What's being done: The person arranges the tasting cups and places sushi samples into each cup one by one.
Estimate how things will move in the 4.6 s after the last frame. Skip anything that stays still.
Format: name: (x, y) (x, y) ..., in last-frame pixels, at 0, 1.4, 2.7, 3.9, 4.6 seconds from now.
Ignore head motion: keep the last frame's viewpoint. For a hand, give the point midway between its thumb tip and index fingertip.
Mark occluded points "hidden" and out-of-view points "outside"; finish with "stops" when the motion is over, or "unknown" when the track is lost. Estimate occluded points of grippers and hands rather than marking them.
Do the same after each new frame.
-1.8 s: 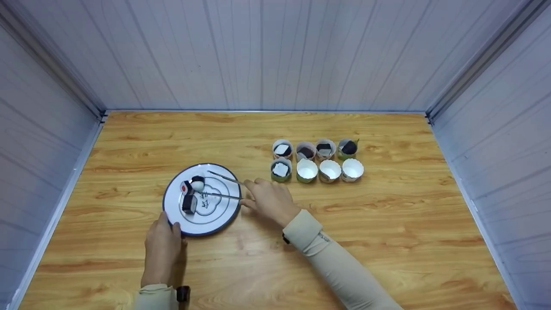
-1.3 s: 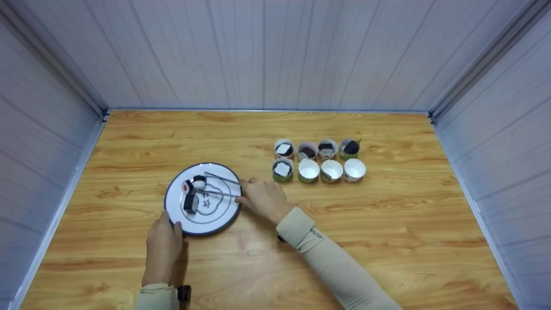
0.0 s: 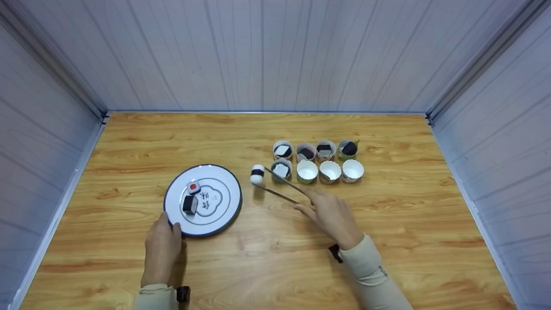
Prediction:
metal tongs: (283, 186) (333, 187) (236, 208) (221, 209) (266, 197)
white rice sushi with black band: (257, 174) (308, 173) stops
dark seaweed-wrapped sushi block: (189, 205) (189, 205) (189, 205) (191, 202) (236, 183)
right hand: (293, 195) (337, 196) (249, 212) (230, 214) (273, 203)

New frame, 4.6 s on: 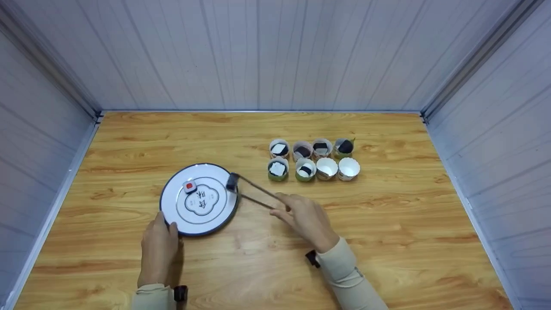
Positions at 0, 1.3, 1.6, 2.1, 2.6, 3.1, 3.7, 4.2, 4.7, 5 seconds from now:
metal tongs: (263, 195) (348, 180) (347, 181) (343, 181) (312, 182) (257, 186) (216, 193) (215, 194) (226, 192) (240, 191)
dark seaweed-wrapped sushi block: (232, 182) (329, 164) (328, 171) stops
sushi roll with red center: (189, 187) (189, 187) (189, 187) (189, 187) (189, 187) (189, 187) (189, 187) (190, 187) (202, 185) (215, 182)
right hand: (270, 202) (353, 193) (353, 194) (347, 193) (317, 191) (265, 192) (228, 197) (225, 199) (236, 198) (252, 196)

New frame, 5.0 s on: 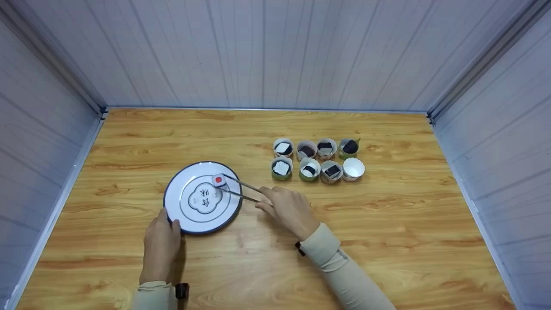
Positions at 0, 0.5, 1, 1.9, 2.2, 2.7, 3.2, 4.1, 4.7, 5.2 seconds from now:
metal tongs: (244, 190) (293, 180) (346, 178) (372, 184) (373, 185) (366, 184) (349, 184) (308, 186) (267, 194) (241, 200)
sushi roll with red center: (219, 181) (267, 165) (323, 157) (354, 166) (349, 170) stops
right hand: (255, 195) (301, 189) (351, 189) (379, 198) (379, 198) (374, 199) (358, 196) (316, 194) (281, 199) (257, 204)

